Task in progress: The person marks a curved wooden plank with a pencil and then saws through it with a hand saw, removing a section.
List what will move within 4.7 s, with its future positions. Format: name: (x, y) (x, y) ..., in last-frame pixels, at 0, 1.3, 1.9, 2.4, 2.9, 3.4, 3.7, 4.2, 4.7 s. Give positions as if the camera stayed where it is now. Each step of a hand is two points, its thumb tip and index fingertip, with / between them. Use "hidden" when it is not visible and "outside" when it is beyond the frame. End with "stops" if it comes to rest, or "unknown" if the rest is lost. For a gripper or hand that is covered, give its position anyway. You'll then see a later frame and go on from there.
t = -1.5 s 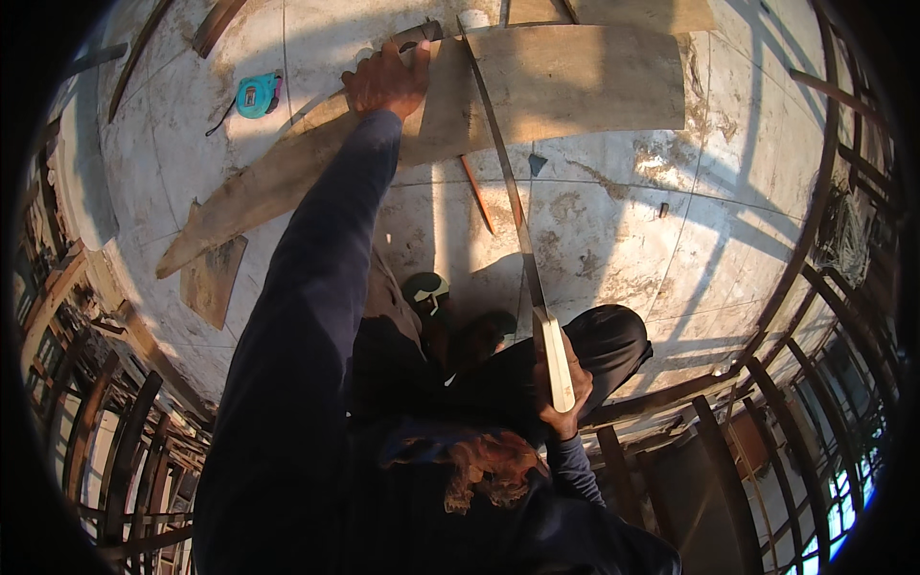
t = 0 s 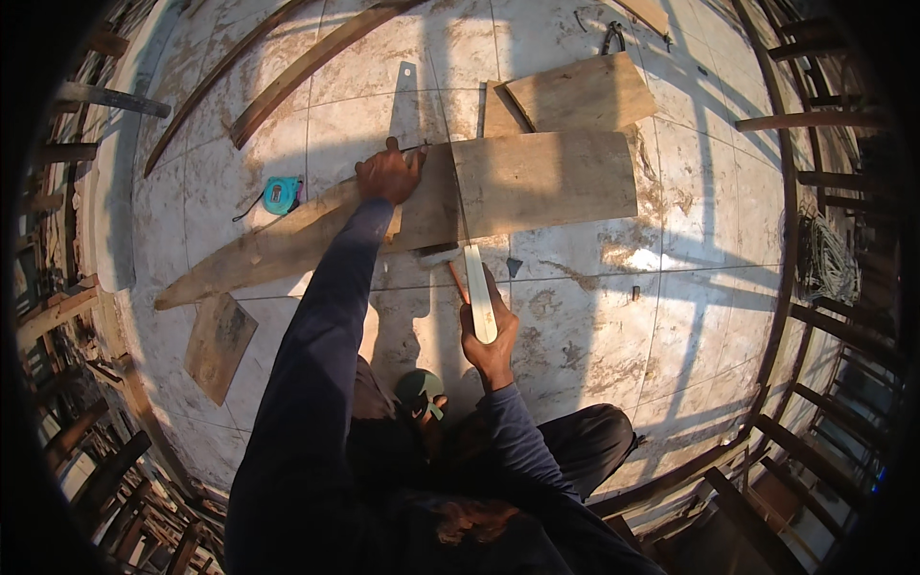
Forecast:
hand saw with cream handle: (467, 237) (480, 231) (491, 306) (491, 326) (491, 298) (487, 244) (490, 311) (492, 284) (478, 236)
long curved tapered wooden plank: (417, 201) (380, 220) (370, 230) (409, 211) (415, 212) (426, 203) stops
right hand: (470, 306)/(483, 270) (488, 334)/(501, 304) (506, 407)/(522, 380) (505, 441)/(523, 405) (505, 399)/(522, 369) (499, 325)/(510, 286) (514, 430)/(528, 389) (510, 387)/(526, 356) (492, 320)/(504, 290)

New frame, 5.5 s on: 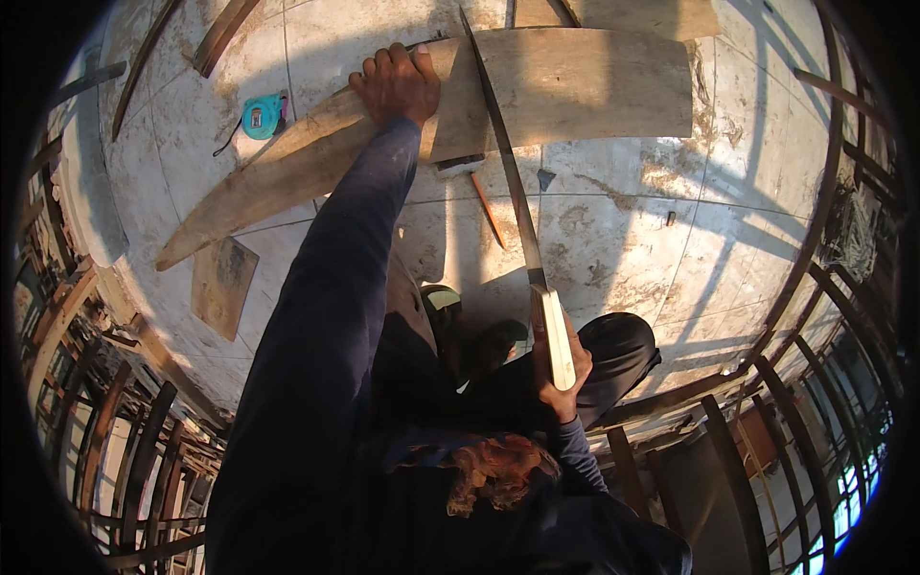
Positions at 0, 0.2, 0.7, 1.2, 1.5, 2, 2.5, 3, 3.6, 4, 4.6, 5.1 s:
hand saw with cream handle: (525, 223) (514, 147) (519, 182) (511, 208) (516, 111) (500, 104) (508, 146) (510, 183) (524, 259) (516, 224) (523, 199) (520, 164)
left hand: (423, 48)/(403, 53) (433, 46)/(413, 51) (429, 46)/(410, 49) (420, 55)/(404, 62) (444, 48)/(429, 52) (428, 44)/(414, 47) (423, 42)/(414, 47) (418, 50)/(406, 58) (412, 46)/(398, 50) (407, 54)/(394, 61) (419, 43)/(408, 50) (429, 49)/(417, 54)
right hand: (538, 331)/(554, 292) (518, 226)/(538, 189) (527, 277)/(546, 238) (527, 316)/(548, 274) (524, 228)/(539, 192) (512, 216)/(531, 179) (522, 271)/(539, 233) (524, 297)/(539, 261) (542, 382)/(558, 349) (537, 338)/(552, 305) (538, 305)/(555, 266) (532, 257)/(549, 226)

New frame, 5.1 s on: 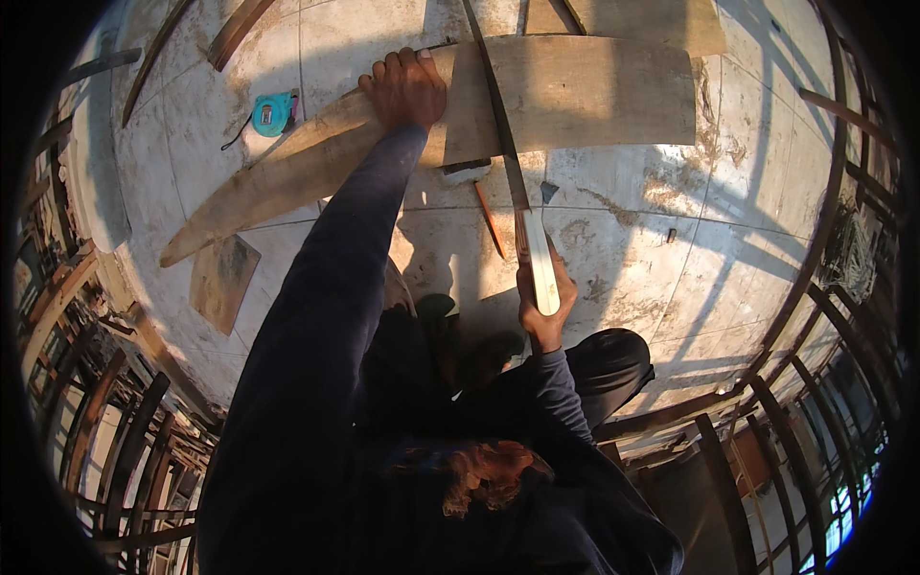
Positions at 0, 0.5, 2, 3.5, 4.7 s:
hand saw with cream handle: (515, 175) (515, 142) (702, 278) (681, 205) (689, 198)
long curved tapered wooden plank: (438, 121) (450, 119) (309, 156) (258, 209) (258, 209)
left hand: (428, 60)/(417, 64) (435, 52)/(423, 59) (435, 55)/(401, 27) (276, 247)/(259, 253) (254, 275)/(208, 254)
right hand: (525, 267)/(542, 237) (518, 224)/(539, 194) (673, 358)/(696, 338) (632, 219)/(635, 220) (654, 217)/(657, 221)

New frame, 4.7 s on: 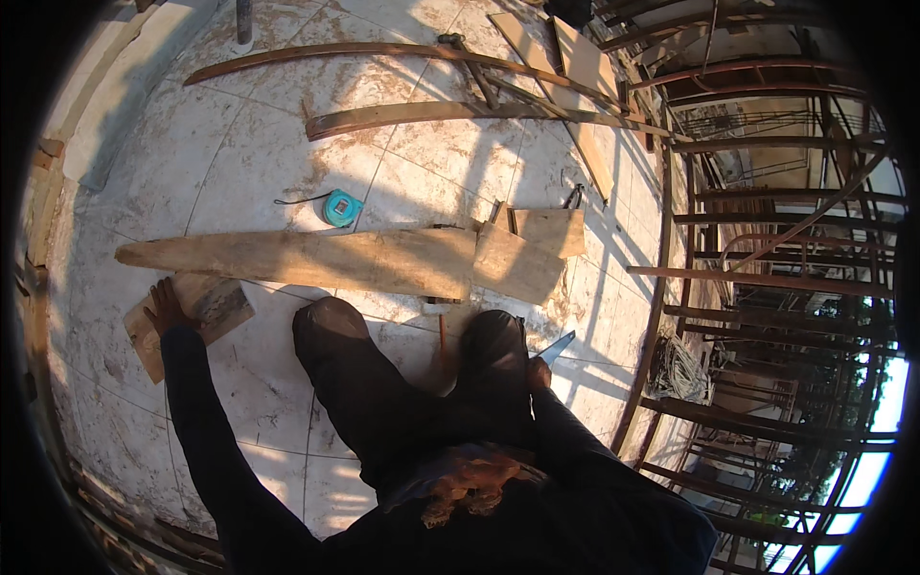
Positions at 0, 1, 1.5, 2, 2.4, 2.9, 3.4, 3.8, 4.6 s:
long curved tapered wooden plank: (316, 260) (316, 260) (316, 260) (316, 260) (316, 260) (316, 260) (316, 260) (316, 260) (404, 239)
short wooden board with dark grain: (190, 319) (199, 401) (441, 289) (430, 262) (411, 260) (418, 262) (418, 263) (488, 263) (518, 264)
left hand: (205, 327)/(171, 274) (178, 359)/(162, 364) (430, 245)/(415, 237) (393, 235)/(383, 204) (333, 247)/(320, 218) (343, 256)/(325, 229) (337, 269)/(325, 249) (422, 260)/(406, 239) (470, 255)/(455, 236)
right hand: (534, 359)/(534, 363) (522, 351)/(529, 346) (468, 299)/(475, 290) (461, 298)/(470, 287) (465, 296)/(470, 291) (471, 296)/(473, 289) (476, 290)/(469, 287) (529, 295)/(527, 293) (555, 296)/(550, 294)

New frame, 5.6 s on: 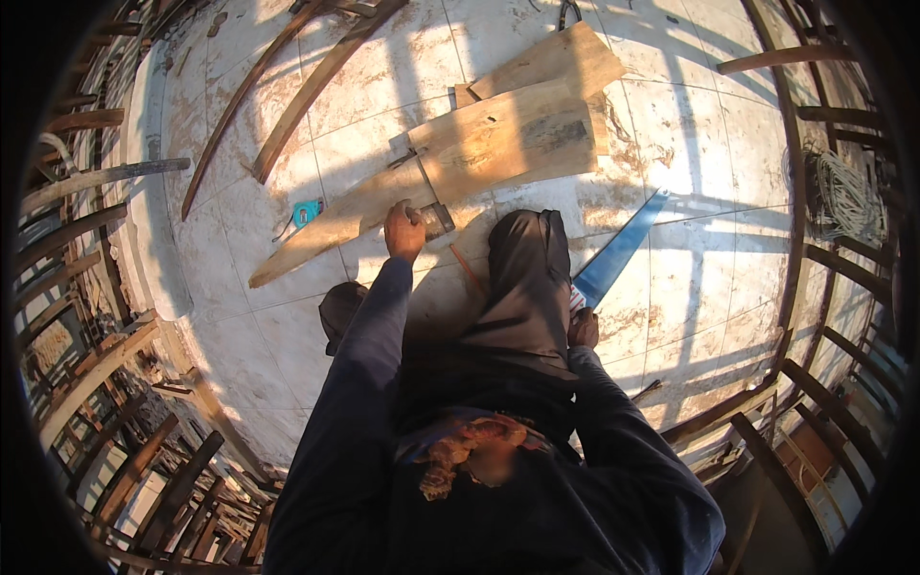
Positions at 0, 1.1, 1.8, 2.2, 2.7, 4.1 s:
hand saw with cream handle: (612, 259) (654, 380) (414, 303) (433, 284) (419, 266) (425, 237)
long curved tapered wooden plank: (367, 206) (361, 220) (360, 204) (362, 207) (393, 197) (395, 192)
left hand: (411, 211)/(402, 203) (372, 261)/(366, 253) (390, 156)/(377, 155) (401, 161)/(388, 159) (408, 160)/(388, 161) (399, 160)/(394, 165)
right hand: (568, 312)/(581, 309) (651, 337)/(662, 323) (478, 327)/(485, 296) (478, 339)/(488, 308) (486, 304)/(499, 276) (467, 320)/(473, 287)

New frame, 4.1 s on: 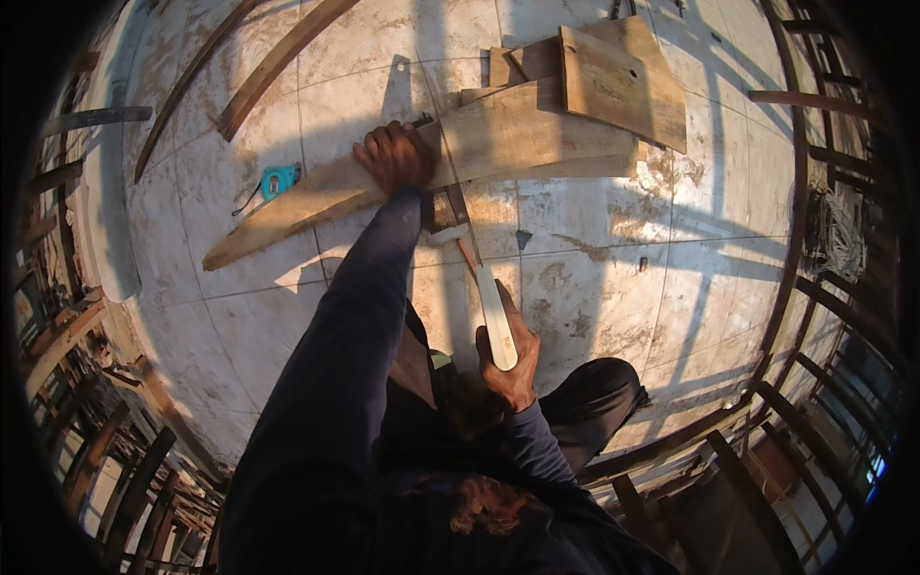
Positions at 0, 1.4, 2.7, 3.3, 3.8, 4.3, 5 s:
hand saw with cream handle: (471, 237) (472, 238) (472, 203) (490, 291) (495, 287) (487, 265) (471, 225)
left hand: (411, 126)/(403, 131) (399, 134)/(385, 137) (404, 128)/(390, 132) (389, 138)/(376, 141) (398, 137)/(383, 139) (400, 131)/(390, 133) (399, 139)/(388, 141)
right hand: (487, 342)/(499, 301) (495, 332)/(504, 296) (491, 291)/(500, 254) (515, 389)/(525, 348) (522, 384)/(532, 344) (506, 363)/(521, 320) (489, 308)/(501, 273)

